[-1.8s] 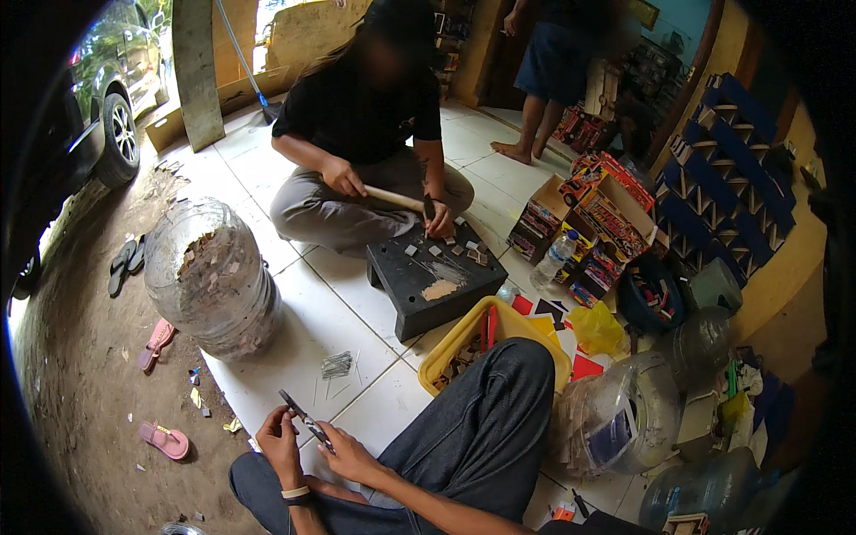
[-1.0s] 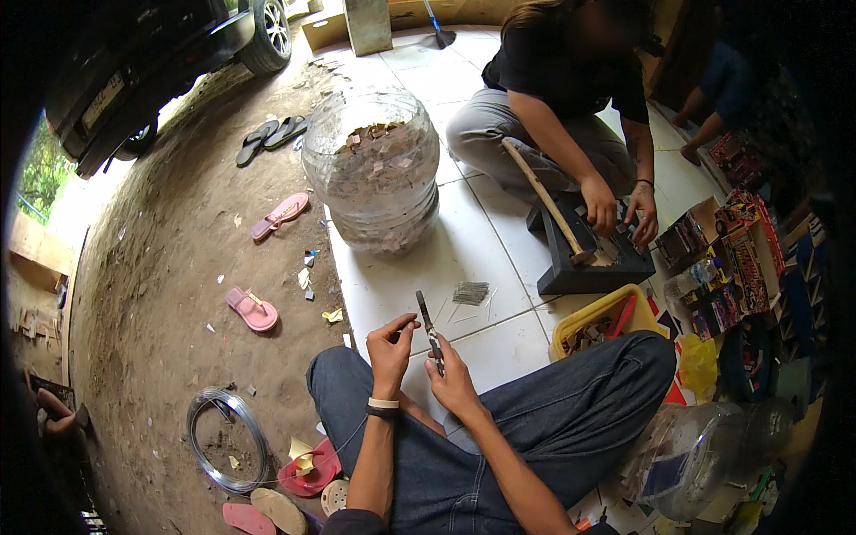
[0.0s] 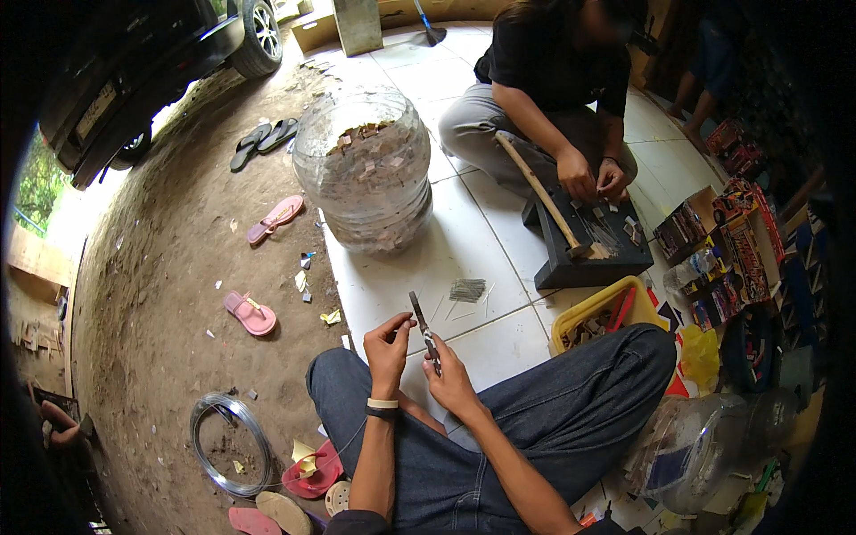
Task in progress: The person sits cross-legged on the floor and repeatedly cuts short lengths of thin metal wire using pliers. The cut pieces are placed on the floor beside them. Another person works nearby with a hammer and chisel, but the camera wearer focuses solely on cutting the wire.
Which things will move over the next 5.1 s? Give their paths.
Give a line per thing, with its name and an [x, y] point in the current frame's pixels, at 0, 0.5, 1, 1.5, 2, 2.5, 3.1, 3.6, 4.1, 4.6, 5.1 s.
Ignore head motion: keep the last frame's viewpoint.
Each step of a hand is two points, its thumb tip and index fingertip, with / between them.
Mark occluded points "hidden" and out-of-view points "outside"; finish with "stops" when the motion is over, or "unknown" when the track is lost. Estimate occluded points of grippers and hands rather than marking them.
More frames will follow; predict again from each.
left hand: [405, 324]/[409, 315] [411, 325]/[415, 316] [417, 323]/[421, 316] [398, 317]/[401, 308] [401, 316]/[403, 306] [392, 319]/[394, 309] [387, 317]/[389, 308] [407, 325]/[410, 316] [400, 323]/[402, 313] stops
right hand: [426, 363]/[433, 334] [426, 366]/[436, 348] [418, 361]/[436, 358] [414, 348]/[426, 348] [417, 345]/[430, 345] [412, 355]/[420, 344] [408, 358]/[413, 343] [425, 343]/[432, 334] [414, 354]/[419, 333] stops

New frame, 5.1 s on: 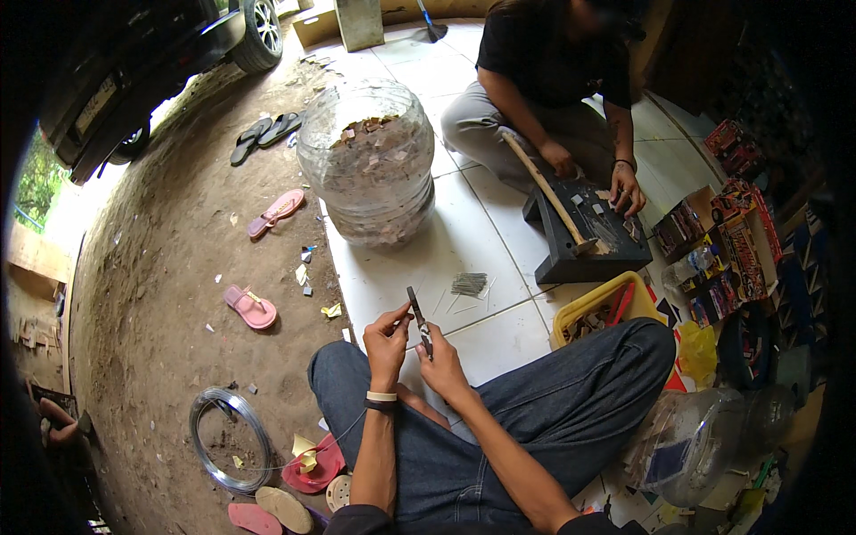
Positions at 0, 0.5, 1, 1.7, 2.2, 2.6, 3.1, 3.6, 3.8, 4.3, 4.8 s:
right hand: [417, 346]/[426, 325] [418, 354]/[430, 353] [423, 341]/[431, 329] [420, 341]/[429, 328] [418, 343]/[427, 321] [416, 349]/[422, 323] [419, 344]/[425, 319] [418, 349]/[429, 336] [419, 350]/[430, 347] [425, 338]/[437, 338] [414, 349]/[421, 339]

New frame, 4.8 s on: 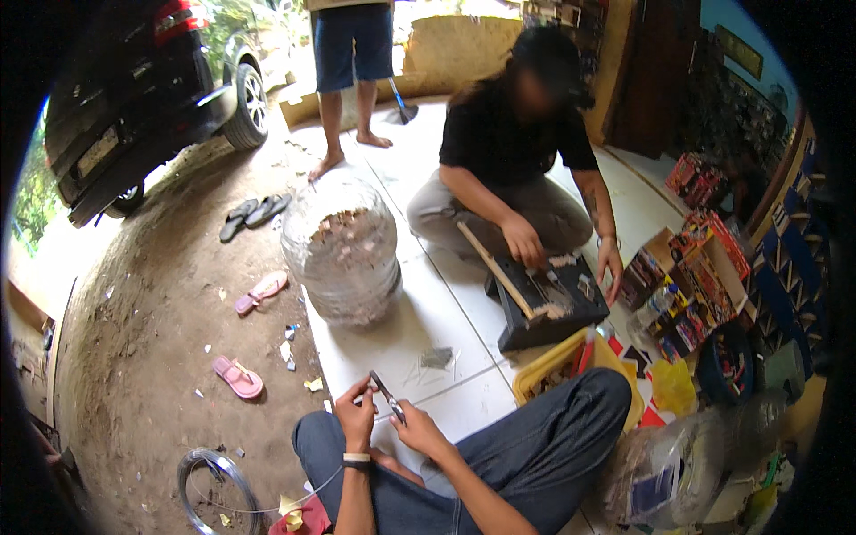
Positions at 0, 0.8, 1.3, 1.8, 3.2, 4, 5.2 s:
right hand: [389, 417]/[396, 409] [391, 410]/[398, 393] [395, 408]/[401, 391] [390, 416]/[396, 392] [380, 419]/[387, 409] [396, 407]/[404, 398] [390, 424]/[393, 402]

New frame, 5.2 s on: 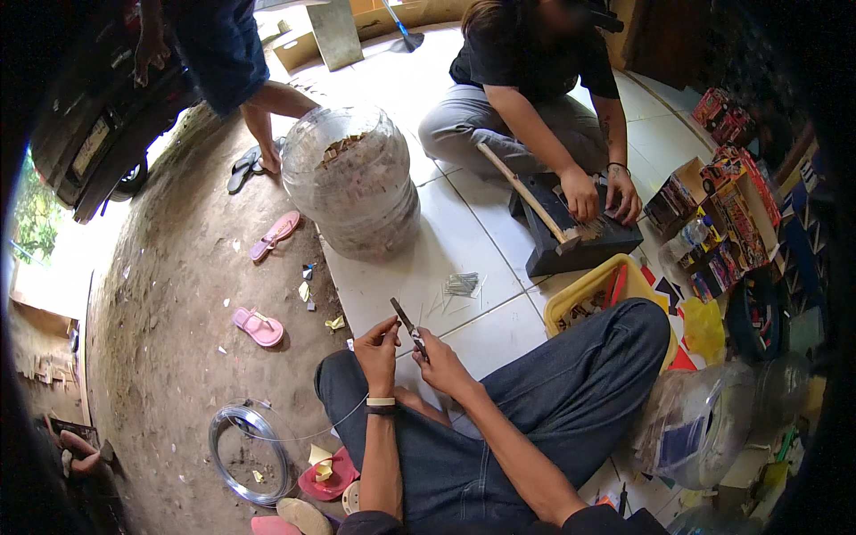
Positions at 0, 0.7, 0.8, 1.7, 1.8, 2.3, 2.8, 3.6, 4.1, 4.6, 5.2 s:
metal pliers: [411, 330] [412, 324] [411, 324] [411, 321] [411, 321] [407, 319] [404, 321] [404, 322] [405, 325] [408, 308] [470, 283]
thin metal wire: [395, 326] [397, 320] [396, 319] [396, 318] [396, 317] [393, 315] [389, 317] [390, 317] [368, 328] [392, 322] [456, 305]
left hand: [395, 327]/[396, 318] [398, 319]/[398, 310] [398, 319]/[397, 310] [397, 317]/[397, 307] [397, 316]/[397, 307] [394, 316]/[393, 306] [389, 315]/[388, 308] [390, 315]/[389, 309] [368, 329]/[369, 320] [111, 322]/[108, 313] [441, 322]/[436, 301]
right hand: [414, 355]/[417, 330] [421, 346]/[424, 328] [421, 347]/[423, 327] [423, 347]/[421, 325] [422, 347]/[421, 324] [421, 347]/[420, 318] [423, 347]/[418, 321] [405, 342]/[421, 340] [404, 343]/[413, 337] [401, 329]/[400, 326] [428, 313]/[420, 303]

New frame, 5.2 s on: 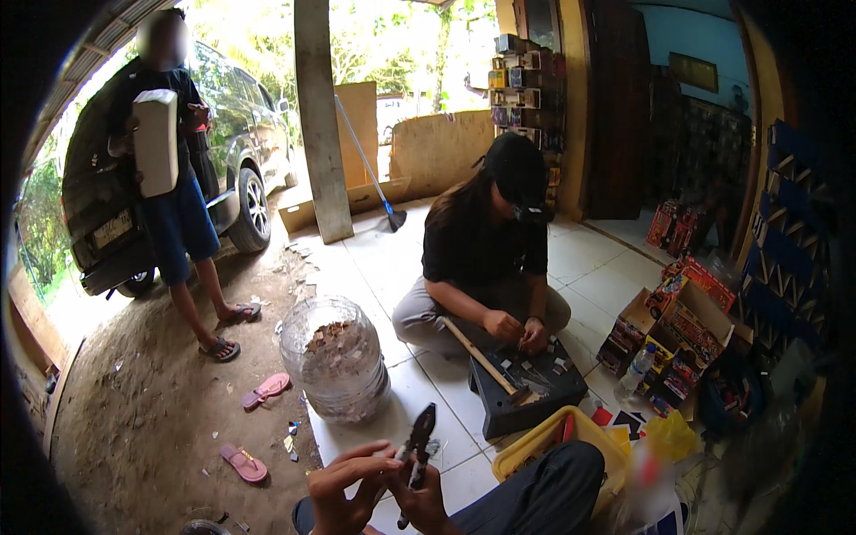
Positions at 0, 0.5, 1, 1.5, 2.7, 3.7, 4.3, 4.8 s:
metal pliers: [417, 448] [563, 425] [590, 406] [544, 403] [376, 515] [397, 529] [378, 529] [374, 523]
thin metal wire: [399, 461] hidden hidden hidden [319, 510] [344, 533] [345, 530] [342, 521]
left hand: [388, 472]/[385, 458] [349, 533]/[353, 529] [339, 499]/[350, 501] [320, 504]/[332, 506] [314, 528]/[323, 527] outside outside outside/[341, 530]
right hand: [384, 468]/[380, 462] [547, 419]/[547, 417] [570, 418]/[564, 404] [528, 420]/[523, 414] [391, 532]/[371, 508] [429, 534]/[395, 513] [402, 523]/[379, 513] [397, 518]/[386, 509]

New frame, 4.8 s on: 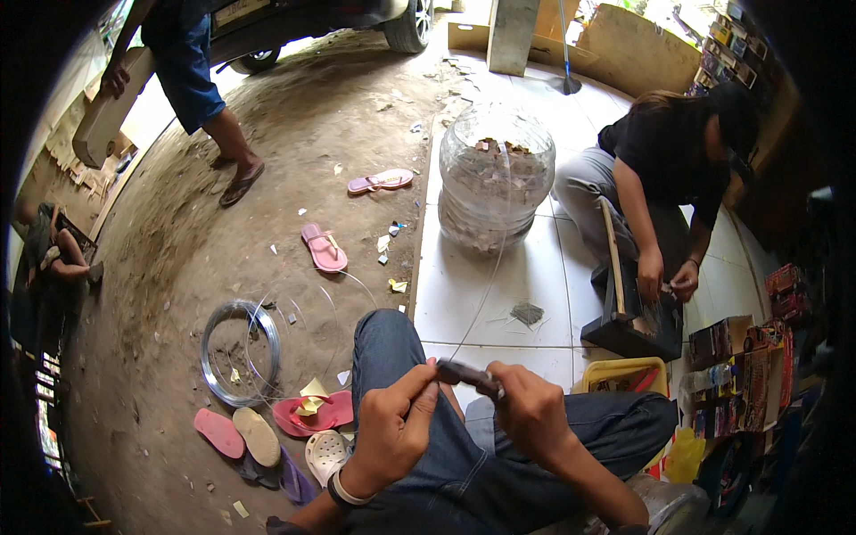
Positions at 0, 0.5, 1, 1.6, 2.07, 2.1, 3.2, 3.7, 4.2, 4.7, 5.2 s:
metal pliers: [471, 379] [505, 379] [601, 302] [715, 295] [694, 318] [670, 334] [457, 383] [509, 351] [567, 307] [629, 281] [671, 292]
thin metal wire: [445, 364] [462, 391] [491, 384] [555, 395] [358, 379] [359, 381] [431, 359] [449, 365] [468, 360] [499, 357] [516, 378]
left hand: [433, 384]/[445, 376] [434, 426]/[451, 427] [422, 451]/[439, 456] [343, 478]/[358, 480] [320, 414]/[331, 419] [326, 413]/[337, 417] [407, 389]/[423, 378] [405, 409]/[421, 395] [391, 433]/[411, 427] [373, 453]/[391, 448] [330, 478]/[347, 474]
right hand: [498, 383]/[497, 369] [539, 373]/[536, 356] [589, 321]/[594, 322] [702, 297]/[700, 304] [685, 321]/[680, 317] [671, 324]/[665, 320] [469, 406]/[458, 366] [529, 371]/[525, 354] [570, 320]/[576, 315] [618, 298]/[624, 296] [657, 299]/[660, 297]

